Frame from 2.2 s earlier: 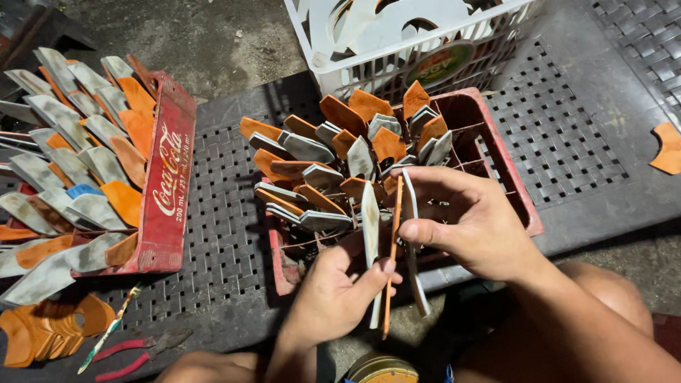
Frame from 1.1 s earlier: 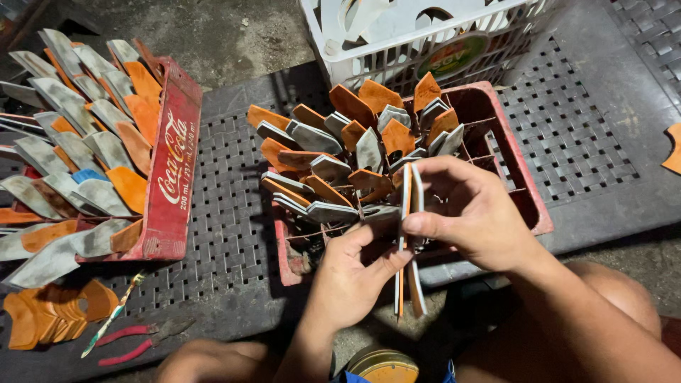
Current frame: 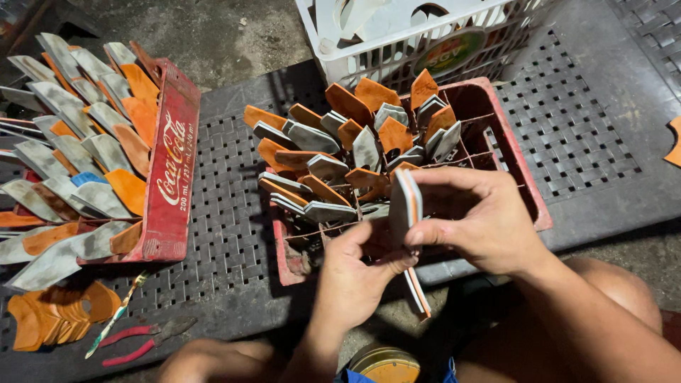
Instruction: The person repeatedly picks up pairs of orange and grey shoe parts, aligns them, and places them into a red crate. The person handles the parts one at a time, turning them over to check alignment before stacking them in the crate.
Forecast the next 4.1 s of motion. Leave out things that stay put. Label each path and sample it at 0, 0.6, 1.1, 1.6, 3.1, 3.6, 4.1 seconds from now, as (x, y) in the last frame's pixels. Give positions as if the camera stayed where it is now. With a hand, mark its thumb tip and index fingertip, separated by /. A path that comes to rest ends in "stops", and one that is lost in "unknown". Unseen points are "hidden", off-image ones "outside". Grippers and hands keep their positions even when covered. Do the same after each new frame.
grey-orange-grey stack of shoe parts: (410, 236) (407, 245) (432, 246) (421, 229) (418, 229) (443, 258) (445, 237)
left hand: (414, 257)/(405, 234) (416, 266)/(419, 250) (432, 279)/(441, 256) (421, 263)/(432, 250) (427, 270)/(435, 246) (445, 296)/(464, 269) (433, 281)/(458, 260)
right hand: (410, 234)/(403, 180) (407, 265)/(401, 158) (436, 243)/(436, 167) (424, 243)/(414, 148) (426, 237)/(408, 146) (450, 262)/(442, 180) (448, 246)/(434, 172)

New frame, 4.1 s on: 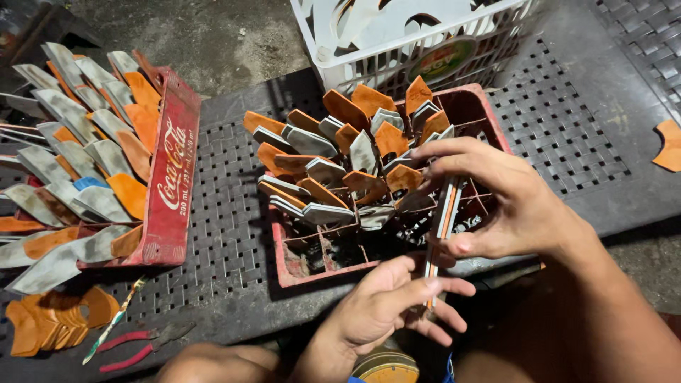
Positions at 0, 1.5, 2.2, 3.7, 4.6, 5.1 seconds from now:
grey-orange-grey stack of shoe parts: (441, 236) (442, 240) (418, 234) (413, 262) (398, 268) (424, 303)
left hand: (429, 279)/(454, 260) (426, 268)/(445, 275) (410, 272)/(419, 259) (395, 254)/(419, 285) (384, 242)/(403, 238) (441, 293)/(435, 317)
right hand: (443, 244)/(429, 173) (454, 231)/(419, 164) (473, 120)/(419, 184) (445, 157)/(417, 213) (367, 246)/(367, 242) (404, 227)/(419, 274)

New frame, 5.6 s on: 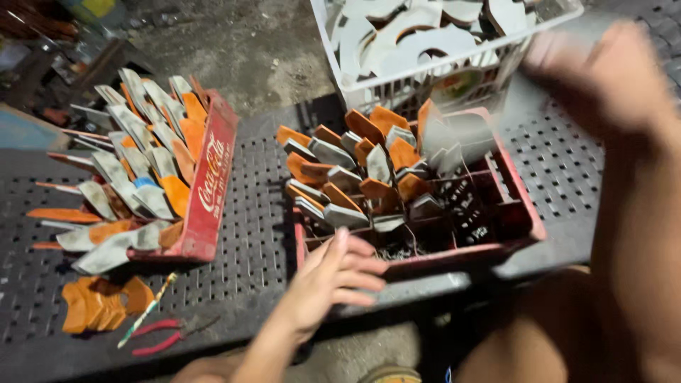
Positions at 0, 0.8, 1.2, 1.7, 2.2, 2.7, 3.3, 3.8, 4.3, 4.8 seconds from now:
left hand: (340, 235)/(369, 255) (289, 230)/(282, 222) (304, 218)/(295, 201) (324, 232)/(320, 230) (331, 246)/(325, 244) (328, 247)/(323, 244) (335, 250)/(327, 248) (356, 217)/(356, 210) (403, 184)/(407, 177) (390, 183)/(387, 175)
right hand: (523, 79)/(515, 78) (392, 191)/(385, 179) (366, 203)/(358, 191) (449, 211)/(450, 190) (413, 212)/(439, 206) (404, 206)/(432, 200) (431, 189)/(433, 197) (434, 202)/(426, 202) (439, 202)/(428, 193) (445, 208)/(432, 197)

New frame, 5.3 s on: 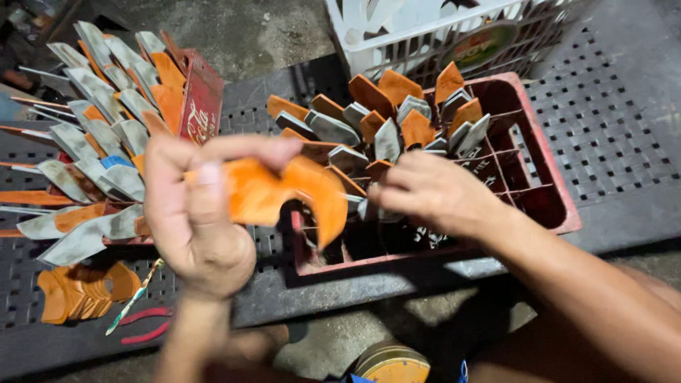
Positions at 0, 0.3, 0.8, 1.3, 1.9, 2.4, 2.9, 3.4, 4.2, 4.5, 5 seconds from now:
orange curved shoe part: (279, 191) (294, 219) (378, 225) (383, 223) (381, 227) (401, 229) (410, 244) (408, 237) (406, 246) (414, 247) (449, 257)
grey curved shoe part: (425, 145) (416, 109) (420, 177) (391, 211) (381, 224) (401, 228) (409, 242) (404, 235) (404, 245) (414, 246) (452, 255)
left hand: (204, 157)/(218, 176) (299, 213)/(254, 163) (378, 241)/(346, 170) (386, 249)/(358, 178) (385, 247)/(361, 178) (403, 249)/(412, 224) (415, 265)/(426, 252) (410, 253)/(423, 250) (409, 262)/(427, 246) (417, 269)/(434, 254) (438, 280)/(454, 273)
right hand: (393, 195)/(375, 190) (419, 106)/(410, 80) (404, 199)/(433, 142) (395, 199)/(378, 165) (382, 220)/(365, 171) (397, 187)/(389, 141) (398, 237)/(390, 151) (394, 192)/(377, 171) (400, 251)/(383, 160) (407, 254)/(390, 169) (470, 127)/(450, 205)

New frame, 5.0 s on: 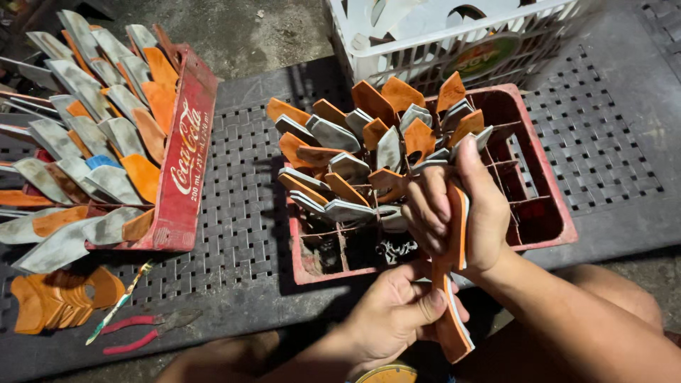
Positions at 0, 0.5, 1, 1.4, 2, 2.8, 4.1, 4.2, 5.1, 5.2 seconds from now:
orange curved shoe part: (451, 266) (494, 201) (483, 203) (477, 204) (465, 206) (413, 224) (420, 232) (420, 231) (427, 249) (439, 246)
grey curved shoe part: (459, 266) (501, 204) (489, 204) (482, 205) (469, 205) (417, 224) (425, 232) (425, 230) (432, 248) (444, 246)
grey curved shoe part: hidden hidden (447, 191) (490, 230) (382, 210) (404, 224) (412, 233) (412, 231) (419, 249) (430, 247)
left hand: (441, 290)/(456, 283) (423, 261)/(422, 236) (406, 252)/(399, 221) (414, 256)/(419, 223) (384, 226)/(382, 212) (402, 248)/(401, 218) (414, 261)/(423, 249) (414, 261)/(423, 253) (430, 275)/(439, 269) (399, 256)/(435, 268)
right hand: (481, 137)/(458, 215) (513, 181)/(499, 156) (458, 206)/(452, 181) (515, 254)/(499, 209) (451, 166)/(439, 146) (419, 190)/(396, 152) (415, 210)/(395, 167) (416, 205)/(397, 172) (416, 190)/(401, 172) (428, 179)/(434, 193)

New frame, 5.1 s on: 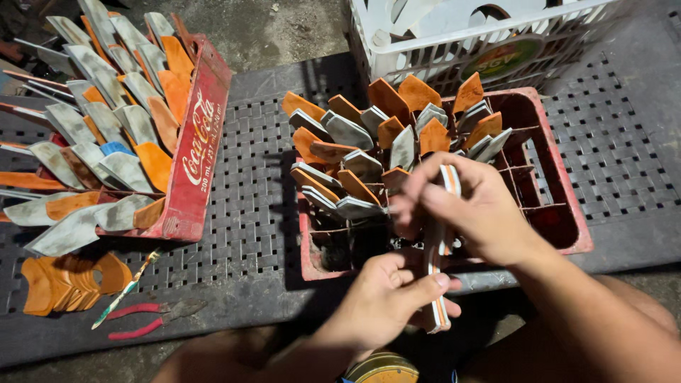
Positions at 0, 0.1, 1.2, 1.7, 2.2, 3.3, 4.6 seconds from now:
orange curved shoe part: (441, 247) (453, 245) (511, 83) hidden hidden hidden hidden
grey curved shoe part: (446, 247) (458, 245) (511, 83) hidden hidden hidden hidden
grey curved shoe part: (433, 247) (444, 245) (501, 83) hidden hidden hidden hidden
grey smudged shoe part: hidden (407, 219) (407, 219) (407, 219) (401, 218) (449, 198) (424, 164)
orange notched shoe part: (396, 181) (396, 181) (396, 181) (396, 181) (396, 181) (396, 181) (392, 164)
left hand: (442, 273)/(451, 268) (411, 253)/(446, 267) (378, 218)/(389, 226) (308, 206)/(308, 190) (383, 261)/(392, 231) (363, 224)/(358, 198) (381, 182)/(364, 187)
right hand: (434, 186)/(418, 168) (447, 176)/(451, 191) (530, 32)/(532, 11) (462, 188)/(440, 176) (417, 223)/(405, 213) (510, 182)/(518, 158) (427, 208)/(429, 131)

